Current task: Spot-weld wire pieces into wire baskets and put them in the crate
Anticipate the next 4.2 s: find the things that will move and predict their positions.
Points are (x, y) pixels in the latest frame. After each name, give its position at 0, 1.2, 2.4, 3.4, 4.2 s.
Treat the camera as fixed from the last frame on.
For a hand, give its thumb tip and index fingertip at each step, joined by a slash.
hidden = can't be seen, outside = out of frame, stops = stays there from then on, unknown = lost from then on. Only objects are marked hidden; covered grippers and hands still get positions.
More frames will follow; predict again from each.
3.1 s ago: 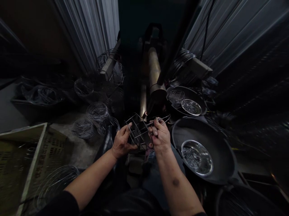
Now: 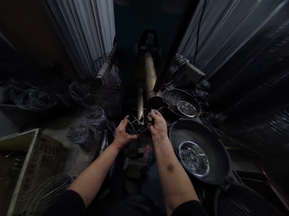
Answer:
wire basket with long handle: (138, 123) (140, 177) (145, 174) (145, 170) (141, 166)
left hand: (139, 134)/(130, 116) (139, 159)/(140, 156) (140, 121)/(139, 122) (140, 120)/(140, 121) (136, 122)/(136, 119)
right hand: (150, 111)/(152, 112) (125, 177)/(123, 176) (153, 122)/(150, 121) (153, 121)/(152, 121) (155, 121)/(153, 118)

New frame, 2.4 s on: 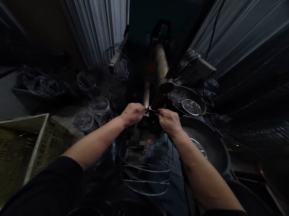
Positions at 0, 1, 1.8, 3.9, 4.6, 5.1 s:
wire basket with long handle: (147, 159) (147, 156) (143, 152) (134, 150) (132, 138) (127, 131)
short wire piece: hidden hidden hidden hidden (165, 143) (150, 128)
left hand: (145, 111)/(144, 113) (145, 110)/(145, 112) (141, 111)/(141, 109) (120, 147)/(116, 158) (120, 136)/(122, 136) (119, 131)/(121, 128)
right hand: (157, 114)/(155, 113) (158, 113)/(156, 113) (159, 113)/(158, 110) (192, 155)/(192, 154) (169, 144)/(168, 146) (150, 130)/(150, 130)

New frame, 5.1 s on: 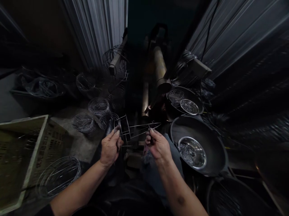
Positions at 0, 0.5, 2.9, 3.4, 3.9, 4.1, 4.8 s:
wire basket with long handle: (127, 131) (130, 124) hidden hidden (131, 135) (128, 138) (131, 141)
short wire piece: (149, 127) (151, 115) hidden hidden hidden hidden hidden
short wire piece: hidden hidden hidden hidden (190, 169) (190, 159) (151, 136)
left hand: (119, 131)/(121, 128) (123, 118)/(124, 117) unknown
right hand: (150, 130)/(149, 130) (151, 117)/(152, 118) (188, 154)/(191, 150) (191, 150)/(191, 149) (190, 171)/(189, 171) (190, 160)/(188, 156) (151, 139)/(152, 137)

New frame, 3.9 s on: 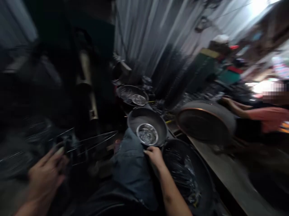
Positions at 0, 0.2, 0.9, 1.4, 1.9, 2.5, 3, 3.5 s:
wire basket with long handle: (75, 147) (71, 152) (78, 154) (92, 157) (87, 138) (78, 132) stops
short wire piece: (145, 151) (140, 143) (98, 139) (102, 142) (103, 132) (95, 124) (93, 116) hidden
left hand: (63, 149)/(61, 146) (63, 153)/(65, 149) (62, 162)/(60, 155) (98, 154)/(99, 145) (95, 139)/(94, 133) (89, 129)/(87, 127) (87, 121)/(86, 122) (88, 120)/(85, 121)
right hand: (145, 152)/(145, 153) (138, 143)/(140, 142) (95, 141)/(102, 139) (101, 144)/(105, 143) (101, 135)/(105, 135) (93, 126)/(98, 128) (91, 118)/(96, 119) (89, 126)/(95, 123)

